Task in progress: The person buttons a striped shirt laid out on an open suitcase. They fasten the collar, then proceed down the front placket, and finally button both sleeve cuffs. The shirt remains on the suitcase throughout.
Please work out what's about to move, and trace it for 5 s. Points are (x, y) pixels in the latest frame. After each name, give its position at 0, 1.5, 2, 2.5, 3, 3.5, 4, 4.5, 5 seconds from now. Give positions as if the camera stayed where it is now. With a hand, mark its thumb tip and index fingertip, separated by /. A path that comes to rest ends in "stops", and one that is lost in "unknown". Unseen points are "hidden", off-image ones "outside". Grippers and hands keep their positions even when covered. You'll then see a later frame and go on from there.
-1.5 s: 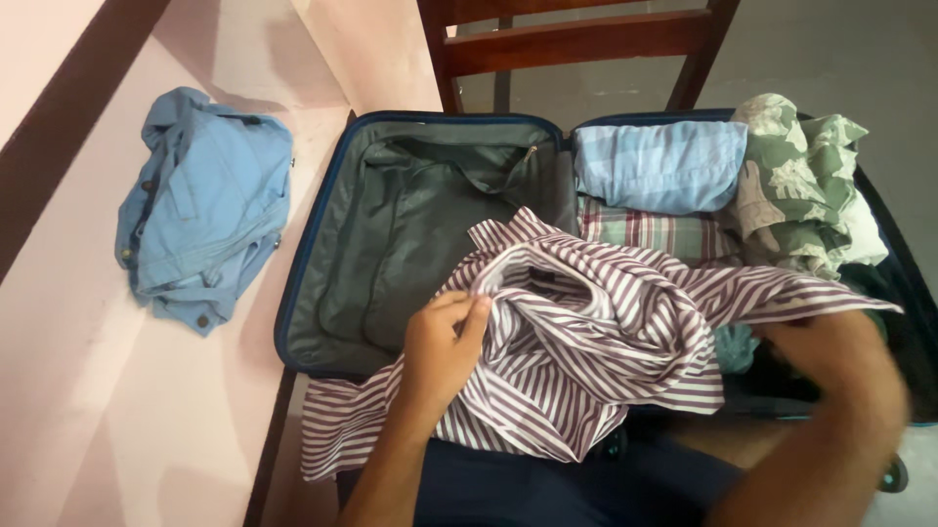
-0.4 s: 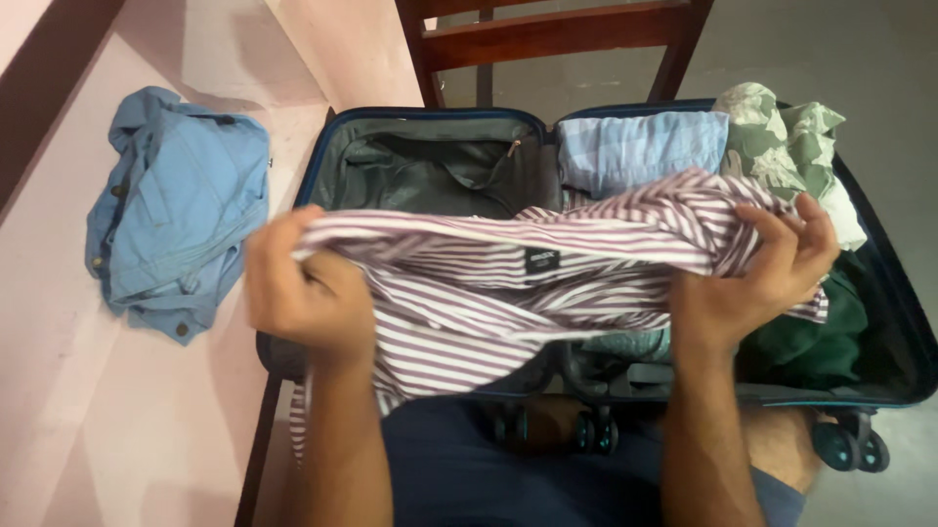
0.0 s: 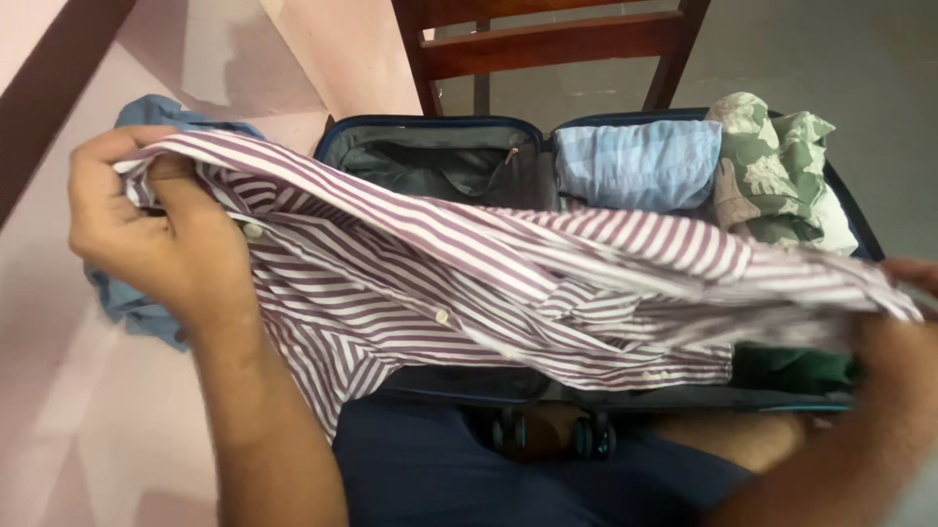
maroon and white striped shirt: (491, 290) (586, 288) (572, 243) (570, 263) (577, 258) (570, 307) (559, 298) (559, 284) (555, 281)
left hand: (154, 171)/(157, 149) (422, 249)/(419, 241) (381, 102)/(333, 72) (450, 321)/(414, 298) (404, 219)/(415, 222) (393, 281)/(342, 268) (419, 263)/(442, 225) (478, 328)/(482, 305) (508, 356)/(509, 349)
right hand: (900, 264)/(915, 266) (764, 263)/(753, 241) (831, 228)/(865, 208) (628, 325)/(674, 324) (767, 235)/(752, 240) (817, 334)/(883, 337) (658, 306)/(680, 242) (584, 286)/(579, 266) (581, 282)/(568, 260)

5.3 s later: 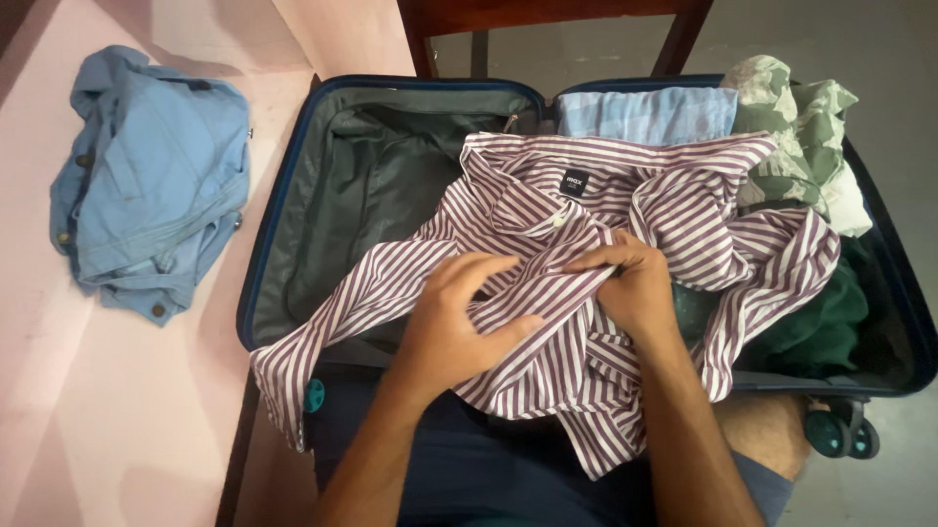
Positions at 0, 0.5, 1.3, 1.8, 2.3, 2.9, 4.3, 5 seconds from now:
left hand: (536, 325)/(512, 265) (521, 310)/(497, 298) (317, 248)/(323, 229) (520, 355)/(518, 297) (603, 316)/(580, 318) (587, 354)/(582, 367) (519, 320)/(506, 281) (530, 288)/(526, 268)
right hand: (581, 277)/(570, 259) (581, 264)/(583, 254) (620, 266)/(639, 238) (597, 320)/(640, 242) (626, 251)/(637, 228) (606, 306)/(617, 299) (735, 306)/(723, 298) (552, 286)/(548, 277)

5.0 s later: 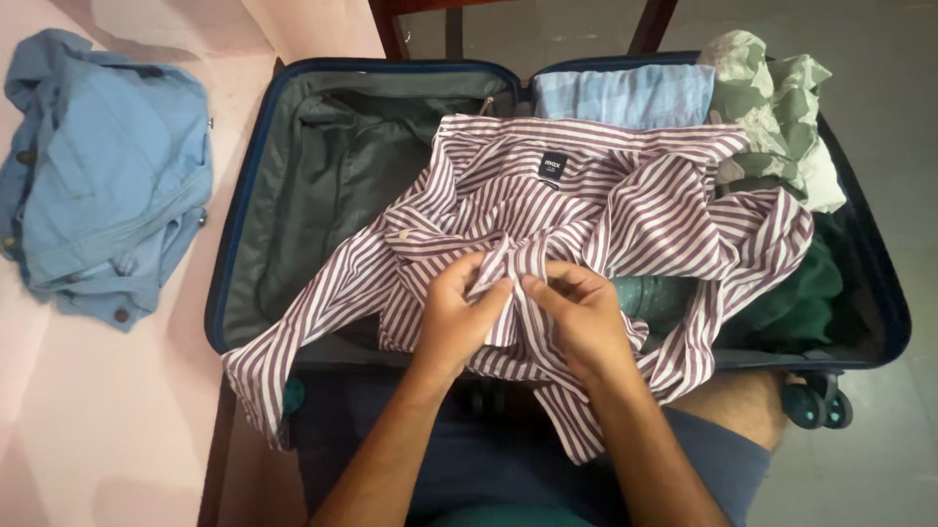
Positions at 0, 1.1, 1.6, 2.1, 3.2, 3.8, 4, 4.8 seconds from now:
left hand: (510, 282)/(506, 262) (510, 302)/(521, 288) (554, 339)/(508, 347) (502, 289)/(491, 289) (488, 290)/(482, 281) (485, 289)/(477, 282) (484, 298)/(479, 284) (501, 311)/(524, 281)
right hand: (533, 279)/(528, 270) (531, 290)/(517, 291) (553, 263)/(546, 261) (503, 305)/(503, 299) (503, 293)/(507, 279) (504, 287)/(514, 271) (496, 295)/(502, 278) (510, 310)/(511, 296)

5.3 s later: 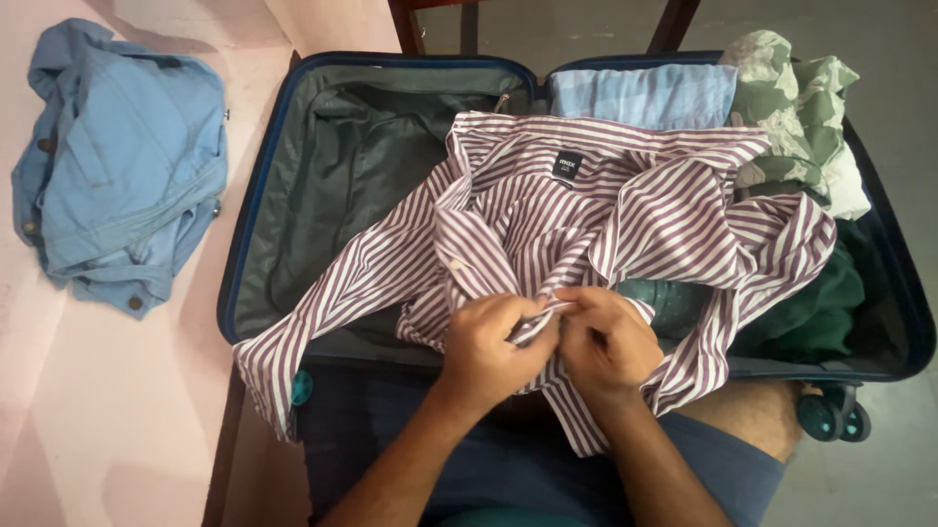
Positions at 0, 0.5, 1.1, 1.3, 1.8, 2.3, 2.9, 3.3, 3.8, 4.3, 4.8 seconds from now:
left hand: (554, 315)/(539, 309) (562, 320)/(556, 292) (524, 389)/(508, 345) (487, 305)/(449, 305) (456, 278)/(440, 258) (465, 273)/(491, 256) (519, 301)/(518, 298) (511, 294)/(497, 278) (515, 294)/(504, 286) (519, 286)/(491, 283) (517, 292)/(493, 290)
right hand: (572, 292)/(579, 312) (580, 288)/(602, 328) (569, 306)/(592, 343) (563, 316)/(611, 287) (617, 276)/(632, 259) (573, 281)/(587, 272) (563, 281)/(580, 287) (537, 297)/(547, 277) (527, 300)/(538, 278) (535, 293)/(536, 282) (530, 288)/(521, 292)

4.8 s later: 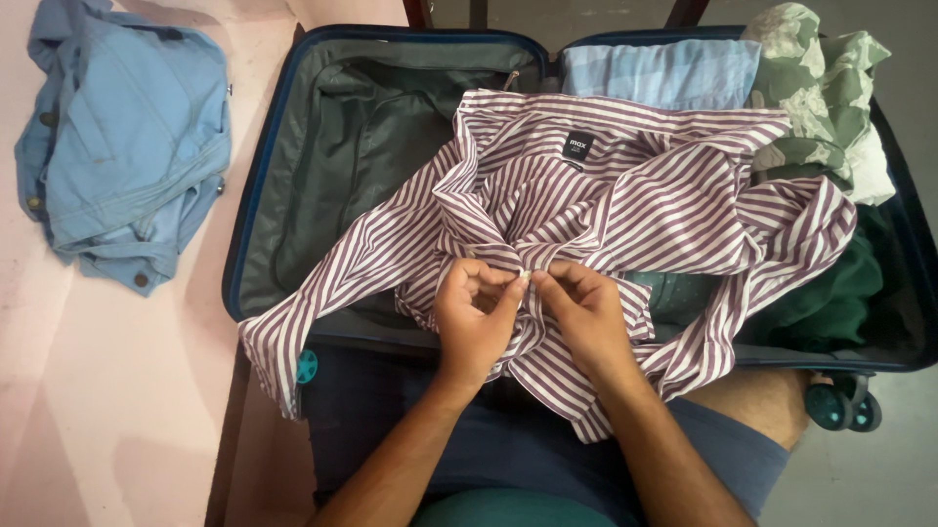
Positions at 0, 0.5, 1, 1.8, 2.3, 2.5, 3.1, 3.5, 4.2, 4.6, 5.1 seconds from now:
left hand: (524, 279)/(499, 277) (516, 280)/(492, 281) (513, 281)/(508, 278) (515, 283)/(510, 266) (530, 303)/(553, 275) (539, 301)/(543, 279) (531, 290)/(536, 265) (527, 282)/(518, 261) (460, 249)/(459, 223) (488, 246)/(493, 208) (512, 249)/(507, 234)
right hand: (537, 276)/(528, 279) (530, 283)/(529, 278) (526, 284)/(532, 272) (524, 292)/(534, 287) (559, 290)/(553, 286) (573, 290)/(563, 285) (549, 284)/(546, 273) (545, 287)/(552, 282) (526, 320)/(525, 306) (531, 234)/(577, 225) (553, 251)/(573, 245)

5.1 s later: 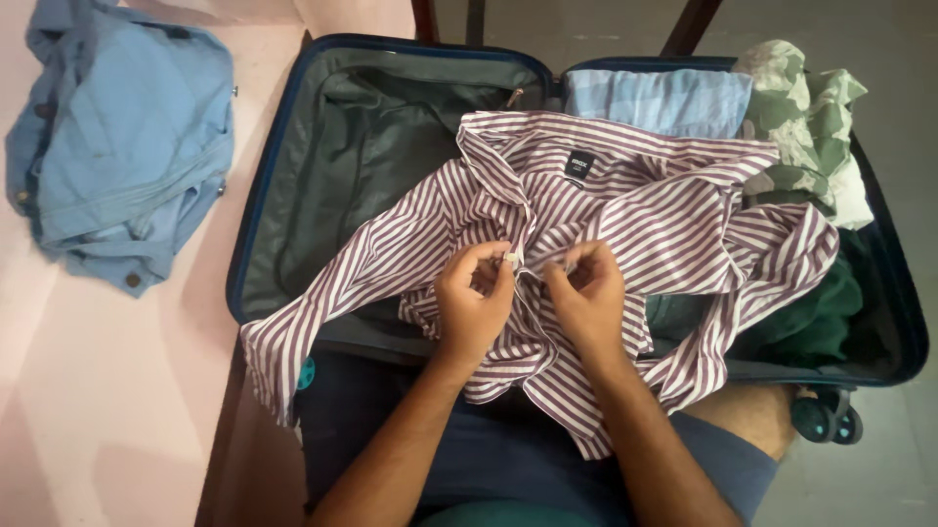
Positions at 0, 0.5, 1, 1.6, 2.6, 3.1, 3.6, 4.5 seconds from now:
left hand: (511, 259)/(507, 244) (527, 269)/(523, 255) (520, 268)/(524, 247) (522, 263)/(521, 248) (515, 266)/(516, 255) (518, 279)/(572, 265) (520, 269)/(541, 251) (523, 274)/(536, 261)
right hand: (549, 262)/(568, 257) (571, 254)/(609, 226) (557, 253)/(550, 252) (535, 266)/(532, 263) (531, 272)/(537, 259) (535, 281)/(540, 265) (536, 272)/(544, 267) (528, 284)/(545, 290)

